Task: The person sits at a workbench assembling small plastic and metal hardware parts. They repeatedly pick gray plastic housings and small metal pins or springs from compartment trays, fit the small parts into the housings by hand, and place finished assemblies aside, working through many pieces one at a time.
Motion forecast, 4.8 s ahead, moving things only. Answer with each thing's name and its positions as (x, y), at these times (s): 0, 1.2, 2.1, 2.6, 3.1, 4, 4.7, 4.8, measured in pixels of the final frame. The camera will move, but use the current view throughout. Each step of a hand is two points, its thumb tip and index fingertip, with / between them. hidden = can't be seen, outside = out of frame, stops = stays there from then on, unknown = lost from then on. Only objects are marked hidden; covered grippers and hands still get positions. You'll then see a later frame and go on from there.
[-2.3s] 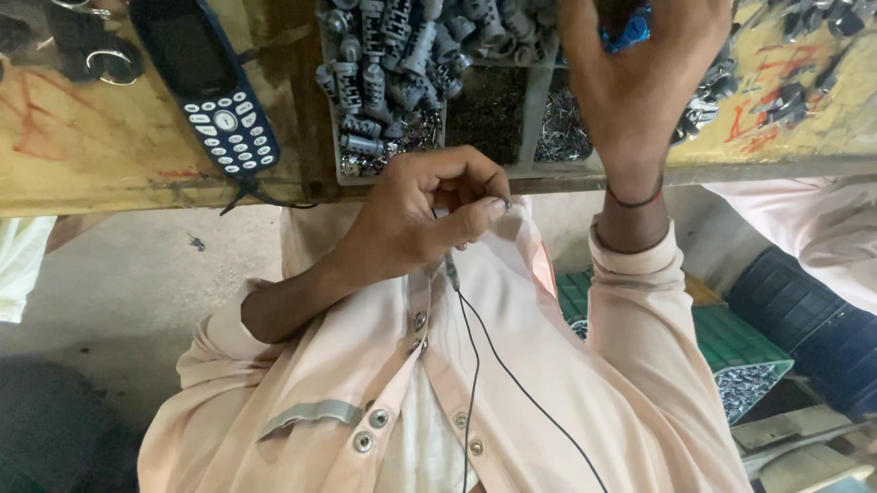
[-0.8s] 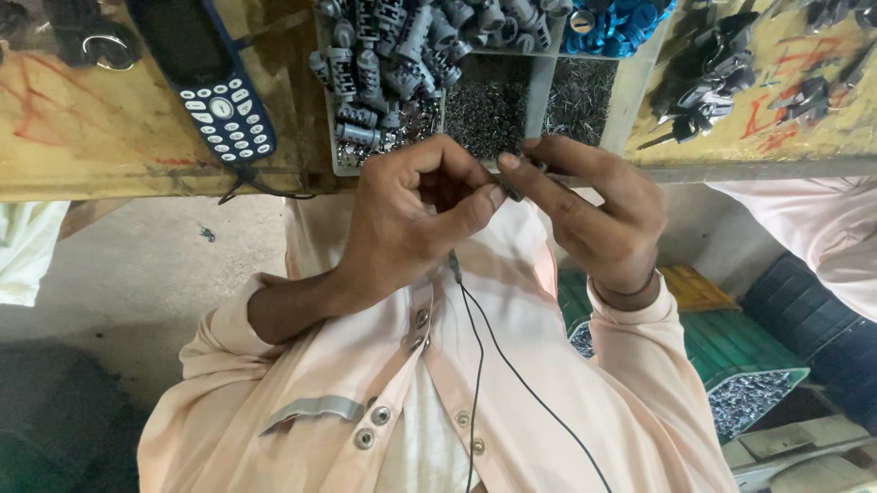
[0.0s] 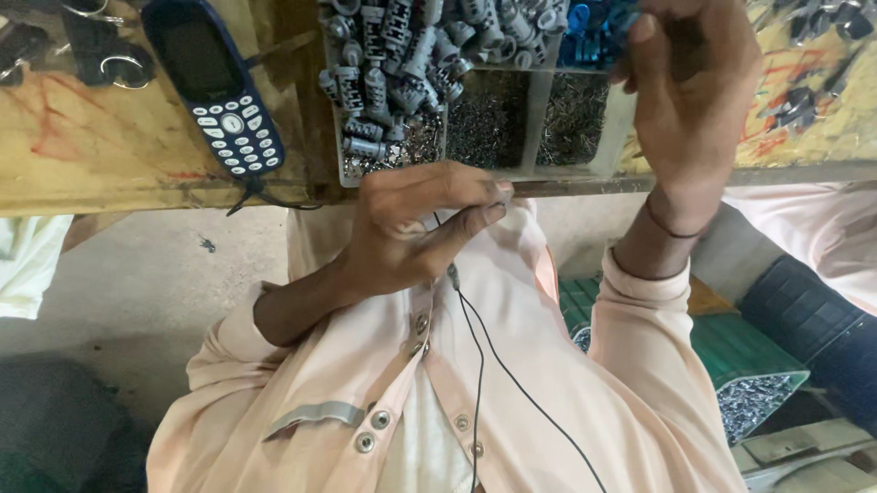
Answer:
bunch of black-headed keys: (699, 98) (699, 98) (733, 95) (630, 184) (595, 188) (691, 99) stops
blue lock cap: (623, 27) (526, 181) (513, 201) (528, 209) (536, 236) hidden hidden hidden
gray lock cylinder: (496, 193) (517, 176) (495, 197) (517, 210) (516, 233) hidden hidden hidden
left hand: (495, 209)/(497, 201) (500, 203)/(501, 196) (509, 214)/(520, 183) (510, 216)/(528, 186) (528, 252)/(532, 223) (411, 181)/(404, 175) (487, 170)/(491, 149) (490, 172)/(496, 147)
right hand: (626, 32)/(643, 28) (543, 183)/(544, 169) (777, 90)/(803, 67) (582, 206)/(600, 189) (566, 232)/(563, 190) (493, 150)/(508, 140) (521, 168)/(524, 160) (518, 173)/(521, 166)

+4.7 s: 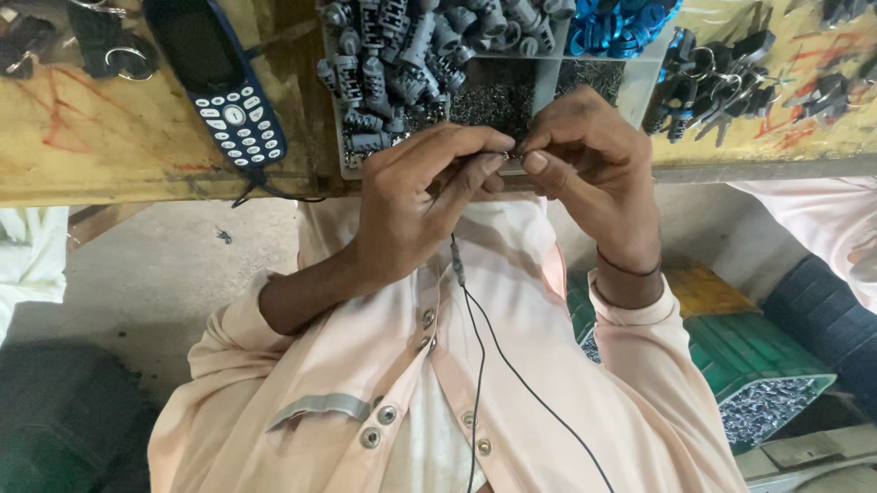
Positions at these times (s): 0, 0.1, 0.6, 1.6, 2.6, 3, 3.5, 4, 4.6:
small metal lock shutter: (510, 156) (508, 156) (510, 169) (475, 156) (488, 166) (508, 162) (515, 177) (502, 187) (512, 183)
left hand: (495, 161)/(499, 140) (498, 164)/(504, 138) (495, 174)/(504, 151) (463, 159)/(467, 145) (483, 174)/(484, 155) (497, 171)/(501, 149) (503, 182)/(518, 157) (492, 193)/(494, 177) (503, 191)/(501, 176)
right hand: (530, 159)/(534, 151) (528, 164)/(531, 158) (525, 170)/(521, 165) (488, 144)/(501, 125) (525, 139)/(534, 125) (532, 160)/(538, 154) (523, 179)/(519, 169) (527, 171)/(534, 148) (606, 129)/(609, 125)

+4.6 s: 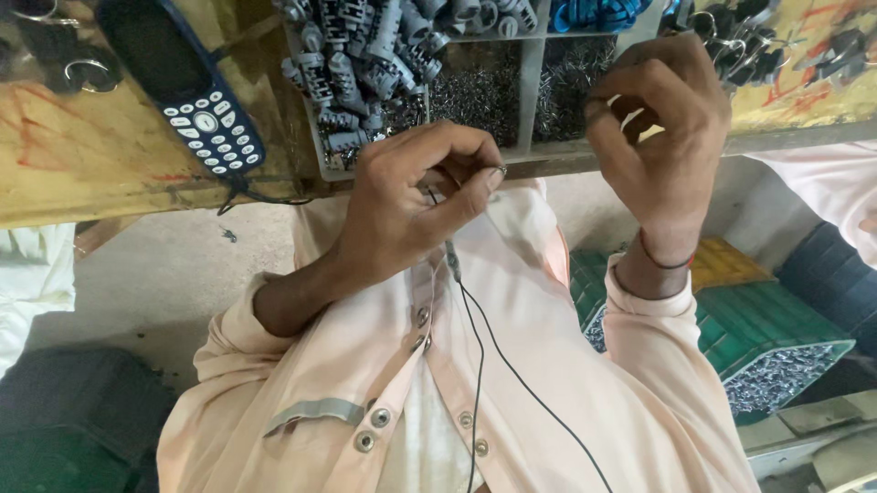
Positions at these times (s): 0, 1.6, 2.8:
small metal lock shutter: (502, 170) (509, 213) (494, 163)
left hand: (492, 179)/(490, 162) (495, 220)/(502, 204) (493, 169)/(478, 164)
right hand: (601, 104)/(603, 101) outside (521, 155)/(509, 147)

